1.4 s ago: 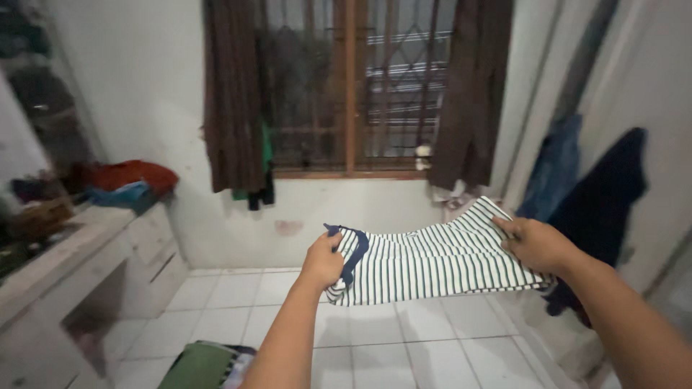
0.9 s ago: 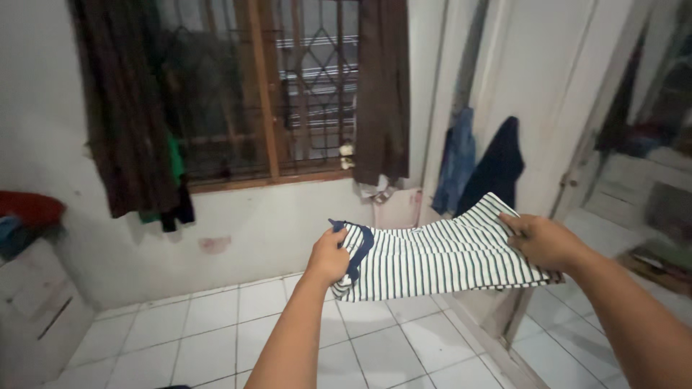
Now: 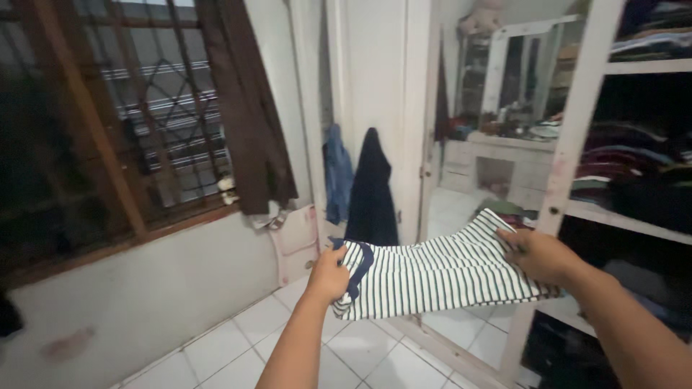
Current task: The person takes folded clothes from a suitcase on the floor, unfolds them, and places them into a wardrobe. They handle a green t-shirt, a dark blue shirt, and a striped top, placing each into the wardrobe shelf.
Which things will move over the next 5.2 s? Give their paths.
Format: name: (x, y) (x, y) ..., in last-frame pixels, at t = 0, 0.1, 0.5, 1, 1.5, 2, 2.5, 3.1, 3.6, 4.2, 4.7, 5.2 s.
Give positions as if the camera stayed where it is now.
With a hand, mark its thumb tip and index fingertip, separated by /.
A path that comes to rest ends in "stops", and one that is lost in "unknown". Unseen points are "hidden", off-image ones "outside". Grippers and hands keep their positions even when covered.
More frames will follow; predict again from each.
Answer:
striped top with navy collar: (438, 277) (449, 277) (489, 285) (540, 287) (616, 286) (688, 295) outside outside outside outside outside outside
left hand: (339, 267)/(344, 246) (350, 266)/(355, 246) (386, 266)/(392, 246) (431, 265)/(435, 246) (493, 257)/(498, 239) (554, 251)/(560, 230) (580, 235)/(588, 210) (629, 182)/(652, 152) (687, 162)/outside outside (690, 160)/outside (672, 155)/(691, 129)
right hand: (505, 259)/(497, 232) (518, 261)/(511, 234) (569, 272)/(560, 244) (630, 276)/(618, 248) outside outside outside outside outside (685, 198)/outside outside outside

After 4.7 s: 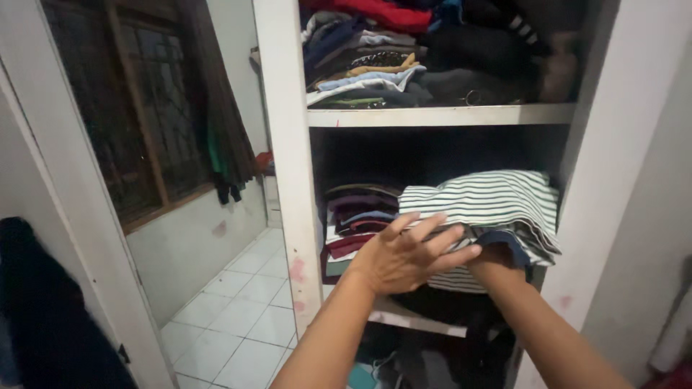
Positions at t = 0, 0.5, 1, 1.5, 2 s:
striped top with navy collar: (481, 214) (473, 174) (473, 170) (484, 166) (489, 174)
left hand: (438, 260)/(472, 250) (428, 234)/(440, 202) (439, 187)/(437, 161) (449, 169)/(440, 151) (449, 148)/(438, 130)
right hand: (463, 242)/(472, 235) (454, 196)/(466, 188) (455, 171)/(469, 156) (458, 148)/(471, 134) (462, 136)/(474, 124)

